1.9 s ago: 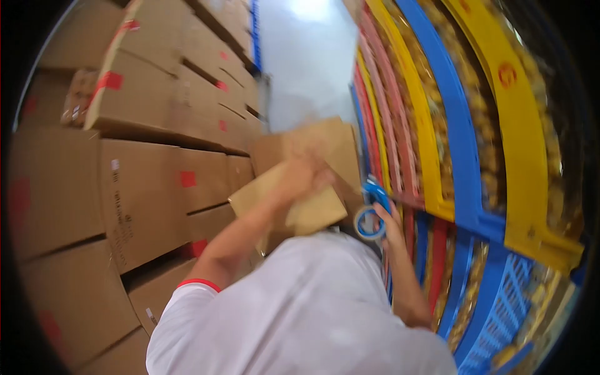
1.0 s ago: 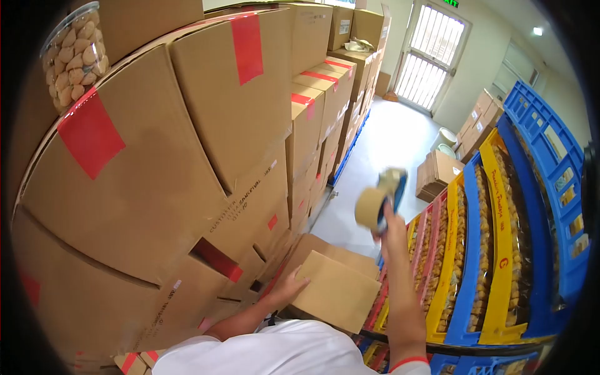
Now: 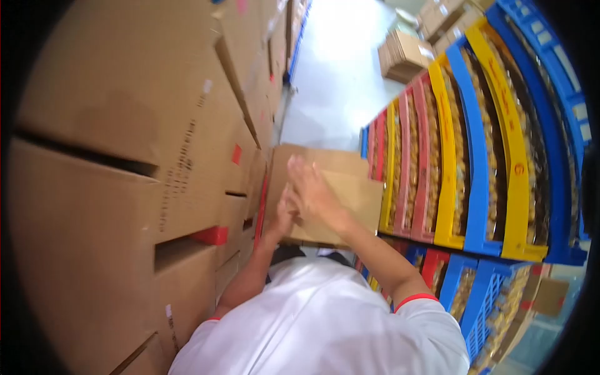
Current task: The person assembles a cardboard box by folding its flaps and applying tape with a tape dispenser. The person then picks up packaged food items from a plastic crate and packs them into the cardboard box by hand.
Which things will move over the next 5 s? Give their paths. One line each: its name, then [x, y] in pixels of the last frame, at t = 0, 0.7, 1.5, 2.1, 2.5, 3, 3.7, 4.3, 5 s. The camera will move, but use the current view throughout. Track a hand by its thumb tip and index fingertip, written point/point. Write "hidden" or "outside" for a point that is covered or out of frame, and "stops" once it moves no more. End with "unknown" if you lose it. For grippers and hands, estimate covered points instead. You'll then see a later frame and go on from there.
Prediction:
brown cardboard box: [336, 206] [327, 163] [341, 174] [325, 181] [326, 177] [327, 195] [328, 201] [325, 199] [311, 191]
left hand: [299, 207]/[292, 191] [268, 197]/[282, 192] [316, 213]/[300, 205] [315, 228]/[296, 204] [316, 233]/[296, 206] [284, 225]/[267, 215] [299, 210]/[300, 197] [285, 207]/[287, 187] [297, 183]/[280, 159]
right hand: [289, 193]/[293, 165] [410, 219]/[398, 210] [375, 186]/[369, 183] [338, 208]/[338, 189] [330, 205]/[335, 186] [369, 197]/[366, 194] [358, 205]/[356, 194] [371, 205]/[370, 195] [340, 247]/[339, 227]

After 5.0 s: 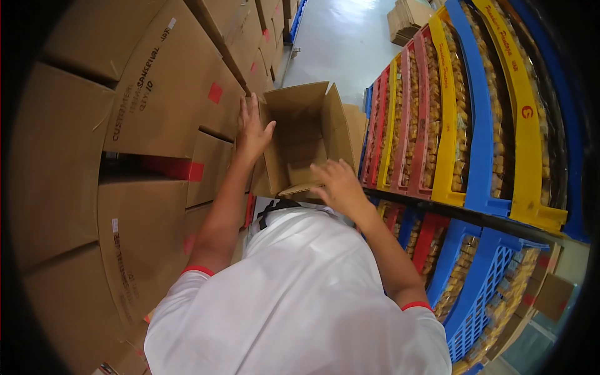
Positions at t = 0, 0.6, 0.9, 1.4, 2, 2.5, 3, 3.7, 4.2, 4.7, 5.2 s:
brown cardboard box: [302, 141] [308, 143] [354, 207] stops
bunch of clear biscuit packs: hidden [515, 282] [515, 282] [515, 282] [515, 282] [515, 282] [508, 285] [502, 291] [493, 300] [485, 307] [484, 324]
clear pack of yellow biscuits: hidden [456, 370] [456, 370] [456, 370] [456, 370] [456, 370] [456, 370] [458, 368] [482, 361] [474, 342] [468, 343]
clear pack of yellow biscuits: hidden hidden [507, 334] [496, 320] [488, 324] [499, 318] [493, 319] stops
left hand: [273, 120]/[255, 95] [358, 101]/[362, 84] [415, 160]/[425, 150] [468, 301]/[474, 299] [524, 314]/[532, 309] [533, 263]/[535, 261] [516, 295]/[521, 281] [501, 304]/[520, 281] [495, 305]/[514, 289] [494, 314]/[509, 288] [481, 328]/[497, 314]
right hand: [316, 189]/[315, 164] [336, 205]/[347, 185] [422, 284]/[438, 270] [491, 327]/[502, 323] [484, 332]/[489, 324] [488, 317]/[492, 312] [504, 292]/[508, 295] [462, 367]/[464, 372] [479, 366]/[499, 355] [472, 354]/[490, 348] [469, 349]/[464, 338]

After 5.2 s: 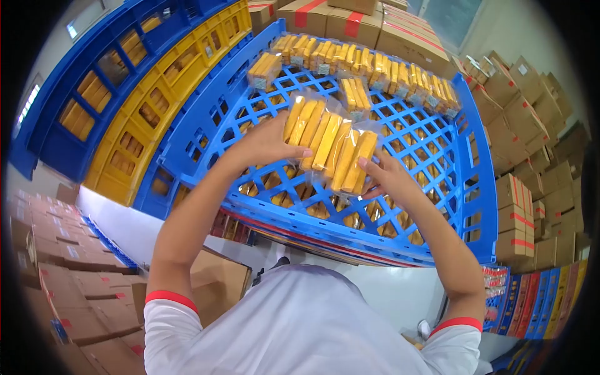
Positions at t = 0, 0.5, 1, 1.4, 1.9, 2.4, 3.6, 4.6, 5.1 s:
bunch of clear biscuit packs: [321, 139] [226, 209] [130, 319] [158, 321] [188, 319] [206, 307] [197, 305] [195, 316] [195, 314]
clear pack of yellow biscuits: [356, 159] [319, 198] [131, 290] [153, 301] [186, 305] hidden [186, 299] [190, 299] [188, 303]
left hand: [311, 154]/[304, 118] [231, 281]/[185, 248] [122, 363]/[121, 344] [153, 342]/[142, 331] [178, 326]/[182, 315] [201, 304]/[203, 303] [206, 305]/[206, 296] [195, 312]/[199, 310] [199, 309]/[203, 306]
right hand: [361, 158]/[356, 162] [304, 250]/[298, 218] [152, 309]/[133, 281] [168, 306]/[148, 289] [181, 303]/[174, 299] [196, 300]/[197, 296] [190, 314]/[194, 312] [196, 311]/[198, 311] [183, 301]/[185, 302]

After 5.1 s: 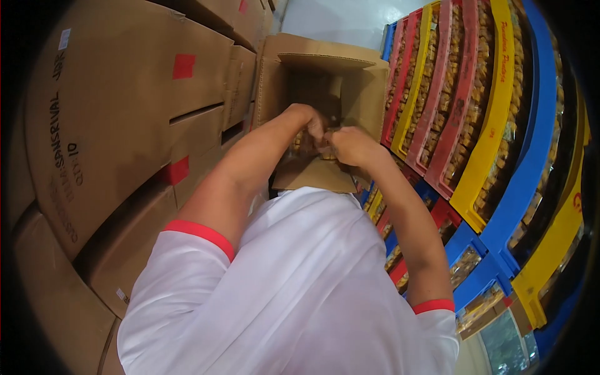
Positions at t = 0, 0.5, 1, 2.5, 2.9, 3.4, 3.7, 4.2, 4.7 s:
brown cardboard box: [319, 117] [321, 116] [320, 117] [409, 275] stops
bunch of clear biscuit packs: [307, 144] [327, 144] [316, 142] hidden hidden hidden hidden hidden hidden
clear pack of yellow biscuits: hidden hidden hidden [471, 326] [478, 301] [478, 304] [480, 302] [484, 297] [483, 298]
clear pack of yellow biscuits: hidden hidden hidden [515, 274] [515, 274] [514, 272] [508, 285] [496, 294] [494, 302]
left hand: [317, 150]/[317, 144] [332, 154]/[330, 143] [336, 141]/[324, 142] [440, 324]/[446, 308] [486, 321]/[500, 317] [511, 273]/[521, 273] [512, 293]/[512, 283] [486, 302]/[499, 298] [501, 315]/[502, 303]
right hand: [339, 150]/[334, 144] [367, 130]/[381, 111] [371, 130]/[382, 114] [477, 329]/[483, 331] [475, 309]/[480, 306] [469, 311]/[476, 313] [473, 310]/[480, 310] [474, 309]/[483, 307] [477, 313]/[484, 302]

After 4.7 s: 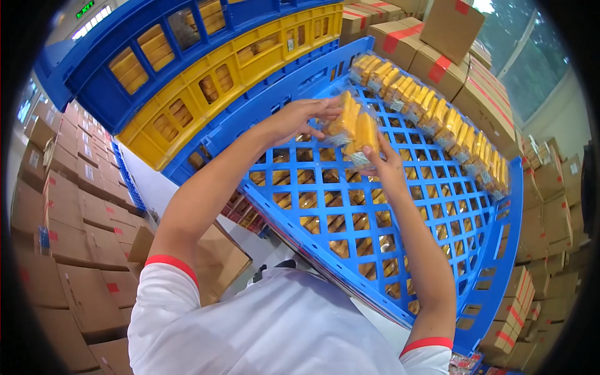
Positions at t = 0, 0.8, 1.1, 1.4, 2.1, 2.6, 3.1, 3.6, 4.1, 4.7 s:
clear pack of yellow biscuits: [364, 137] [323, 135] stops
clear pack of yellow biscuits: [343, 118] [303, 117] stops
bunch of clear biscuit packs: [487, 164] [487, 164] [487, 164] [489, 168] [488, 188] [464, 192] [471, 161] [481, 177] [132, 228] [154, 250]
left hand: [328, 100]/[338, 102] [304, 128]/[307, 102] [387, 147]/[397, 113] [476, 175]/[485, 159] [473, 183]/[490, 183] [472, 172]/[461, 166] [471, 186]/[469, 158] [396, 267]/[364, 211] [113, 264]/[92, 257] [144, 264]/[140, 267]
right hand: [364, 148]/[375, 133] [442, 145]/[451, 128] [486, 187]/[495, 175] [494, 195]/[495, 186] [495, 209]/[493, 205] [494, 203]/[506, 206] [512, 193]/[525, 197] [474, 280]/[512, 273] [111, 243]/[122, 225] [152, 244]/[149, 234]

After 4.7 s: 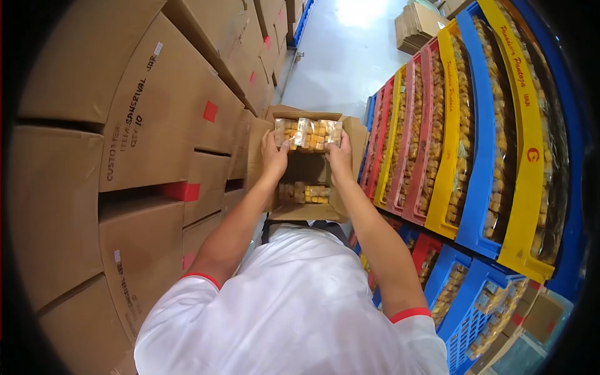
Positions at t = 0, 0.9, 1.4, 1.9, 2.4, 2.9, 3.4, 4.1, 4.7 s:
left hand: [287, 140]/[274, 131] [313, 162]/[311, 170] [308, 152]/[318, 151] [307, 151]/[316, 149] [317, 148]/[323, 154] [318, 149]/[318, 155] [306, 139]/[302, 136] [302, 143]/[299, 139] [298, 152]/[301, 148]
right hand: [327, 144]/[334, 128] [313, 150]/[323, 139] [323, 151]/[328, 152] [320, 159]/[321, 161] [310, 151]/[318, 148] [313, 151]/[322, 127] [316, 156]/[318, 128] [311, 154]/[309, 127] [315, 147]/[318, 124]

